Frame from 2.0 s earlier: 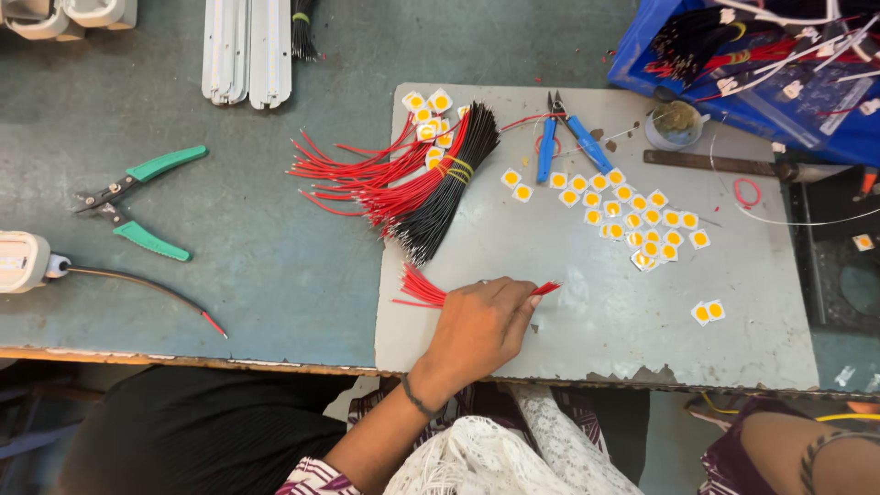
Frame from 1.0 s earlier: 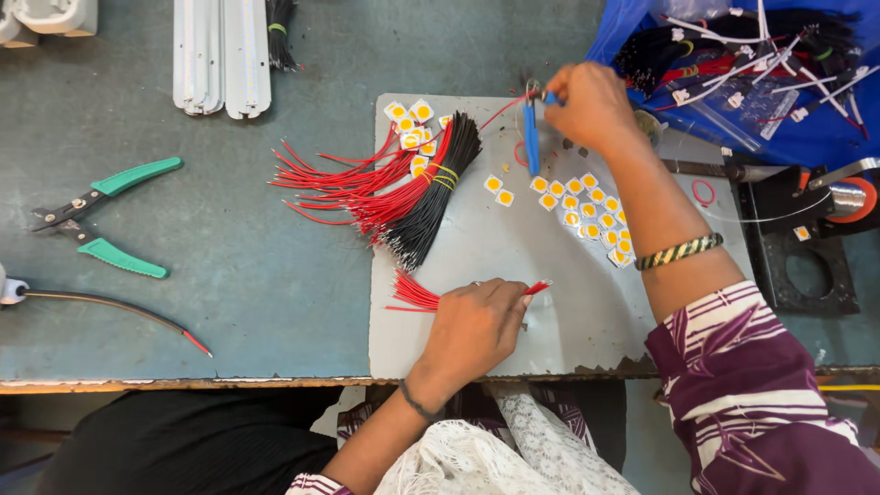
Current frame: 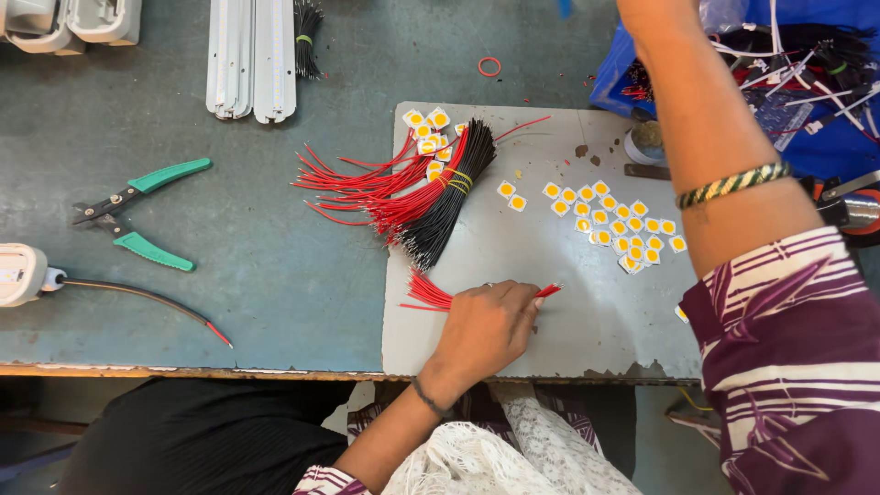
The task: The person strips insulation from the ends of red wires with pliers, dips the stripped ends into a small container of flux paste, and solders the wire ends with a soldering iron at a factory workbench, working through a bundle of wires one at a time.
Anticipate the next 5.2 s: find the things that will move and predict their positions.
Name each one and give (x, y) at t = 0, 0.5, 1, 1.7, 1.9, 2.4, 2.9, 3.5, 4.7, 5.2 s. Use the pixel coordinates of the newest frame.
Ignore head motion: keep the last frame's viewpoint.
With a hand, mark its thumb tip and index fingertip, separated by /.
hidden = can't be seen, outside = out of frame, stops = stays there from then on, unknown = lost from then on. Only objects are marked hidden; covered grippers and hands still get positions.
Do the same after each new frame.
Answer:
small bunch of red wires: (478, 298) (485, 185) (476, 257) (444, 333) (445, 331) (449, 325) (446, 327) stops
blue-handled wire cutters: (559, 67) (563, 19) (623, 270) (570, 317) (581, 323) (554, 345) (576, 305) (536, 349) (534, 356) (539, 348)
left hand: (536, 302)/(534, 298) (521, 177)/(524, 176) (495, 246)/(508, 251) (485, 319)/(489, 323) (490, 316)/(491, 320) (500, 309)/(499, 310) (491, 313)/(495, 312) (486, 318)/(485, 323) (489, 323)/(492, 319) (486, 322)/(490, 317)

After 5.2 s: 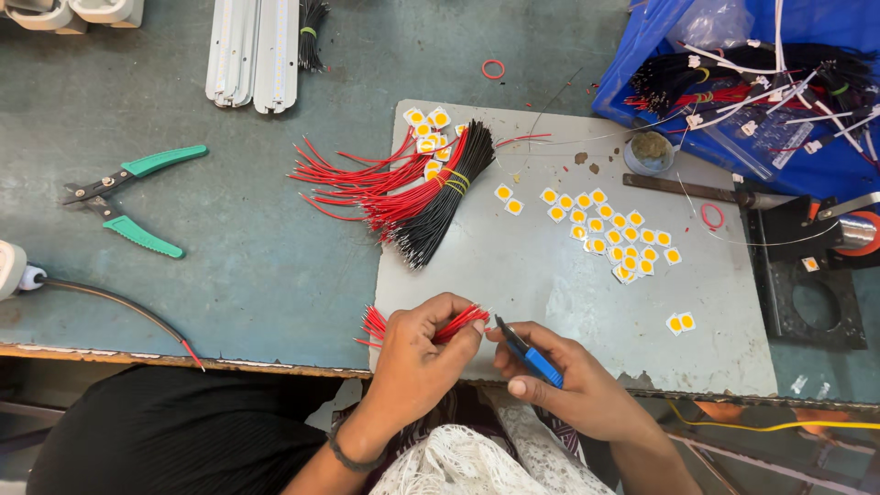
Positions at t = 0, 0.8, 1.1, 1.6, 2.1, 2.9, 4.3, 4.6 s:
blue-handled wire cutters: (528, 353) (525, 355) (525, 355) (527, 353) (534, 351) (534, 359) (532, 351) (544, 344)
right hand: (510, 388)/(491, 336) (504, 390)/(487, 342) (504, 393)/(488, 344) (508, 399)/(492, 339) (517, 393)/(505, 331) (517, 400)/(500, 343) (508, 381)/(502, 356) (520, 380)/(509, 342)

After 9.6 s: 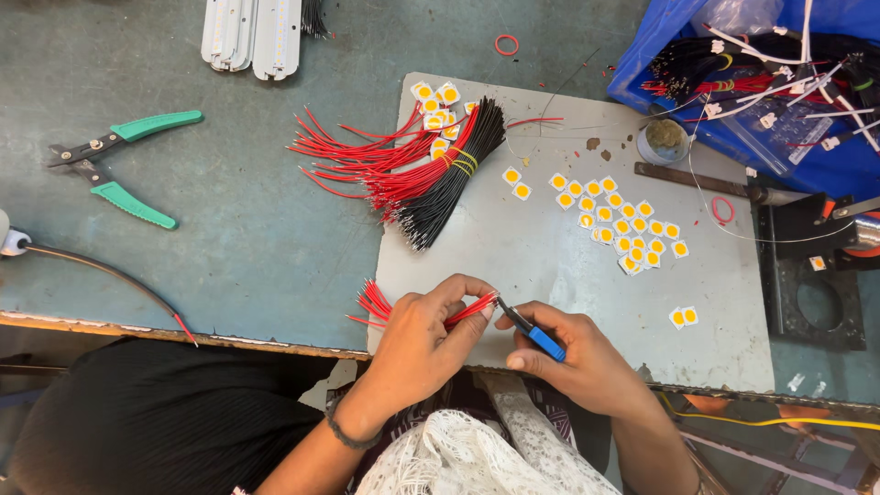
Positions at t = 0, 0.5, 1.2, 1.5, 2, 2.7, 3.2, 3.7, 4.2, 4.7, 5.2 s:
right hand: (508, 365)/(501, 327) (520, 380)/(503, 311) (515, 370)/(500, 311) (513, 366)/(501, 318) (523, 378)/(506, 321) (517, 378)/(504, 314) (520, 364)/(501, 314) (519, 368)/(503, 313) (510, 354)/(507, 326) (520, 363)/(506, 319) (523, 375)/(507, 322)

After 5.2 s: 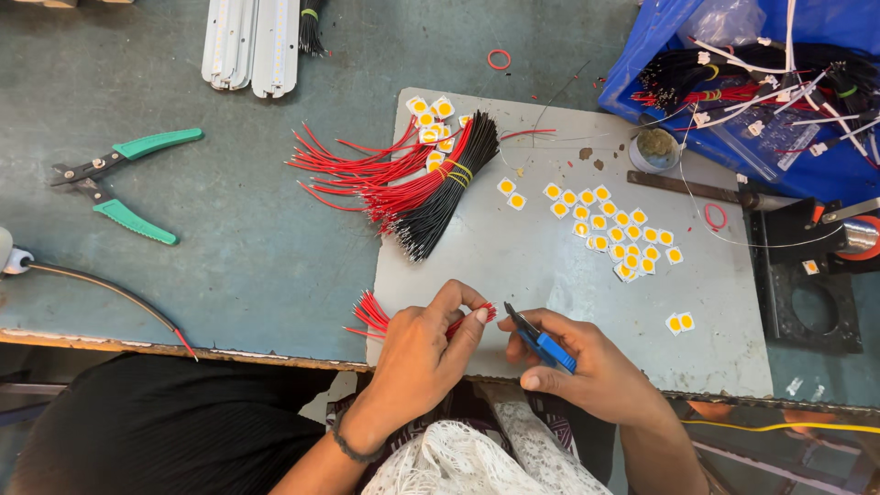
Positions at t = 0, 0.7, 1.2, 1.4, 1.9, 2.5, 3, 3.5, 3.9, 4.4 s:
blue-handled wire cutters: (540, 341) (533, 339) (526, 334) (520, 333) (518, 331) (523, 332) (526, 343) (541, 328) (540, 306) (553, 312)
left hand: (482, 311)/(476, 312) (479, 311)/(478, 305) (476, 308)/(477, 302) (472, 306)/(473, 304) (472, 306)/(473, 304) (475, 308)/(475, 308) (478, 309)/(470, 299) (474, 303)/(467, 299) (495, 324)/(482, 314) (505, 332)/(490, 317)
right hand: (521, 384)/(505, 331) (512, 378)/(501, 329) (506, 371)/(495, 319) (499, 367)/(493, 316) (497, 359)/(490, 322) (500, 359)/(495, 325) (505, 378)/(495, 326) (515, 348)/(510, 304) (514, 317)/(514, 285) (526, 320)/(524, 291)

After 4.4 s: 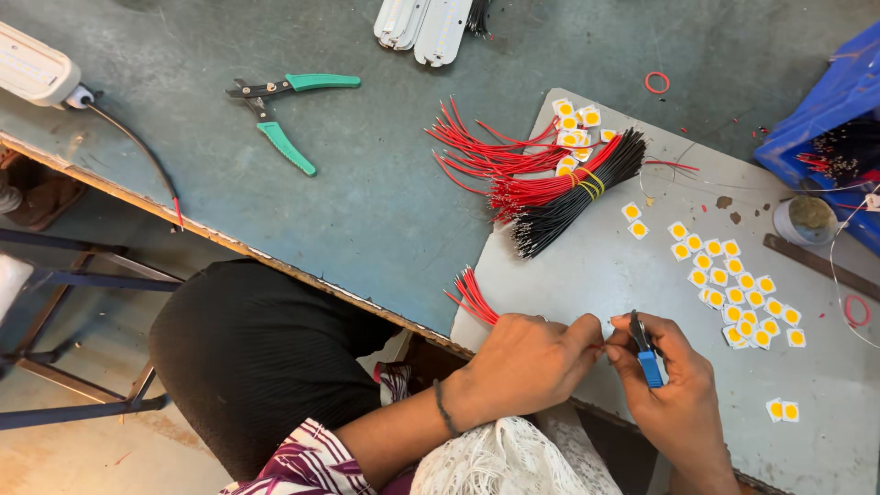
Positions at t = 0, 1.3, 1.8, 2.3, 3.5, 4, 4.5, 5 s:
small bunch of red wires: (529, 325) (531, 327) (525, 328) (525, 317) (525, 321) (524, 319) (496, 275) (369, 231)
blue-handled wire cutters: (646, 352) (659, 350) (656, 355) (638, 381) (624, 375) (617, 377) (650, 345) (476, 291)
left hand: (596, 355)/(583, 335) (592, 356)/(580, 338) (597, 355)/(581, 341) (585, 336)/(581, 331) (583, 336)/(575, 335) (582, 336)/(572, 337) (517, 278)/(517, 283) (356, 237)/(367, 251)
right hand: (613, 351)/(621, 321) (625, 352)/(636, 324) (616, 354)/(632, 324) (609, 393)/(607, 351) (590, 400)/(595, 350) (582, 397)/(586, 367) (616, 360)/(633, 327) (466, 315)/(474, 270)

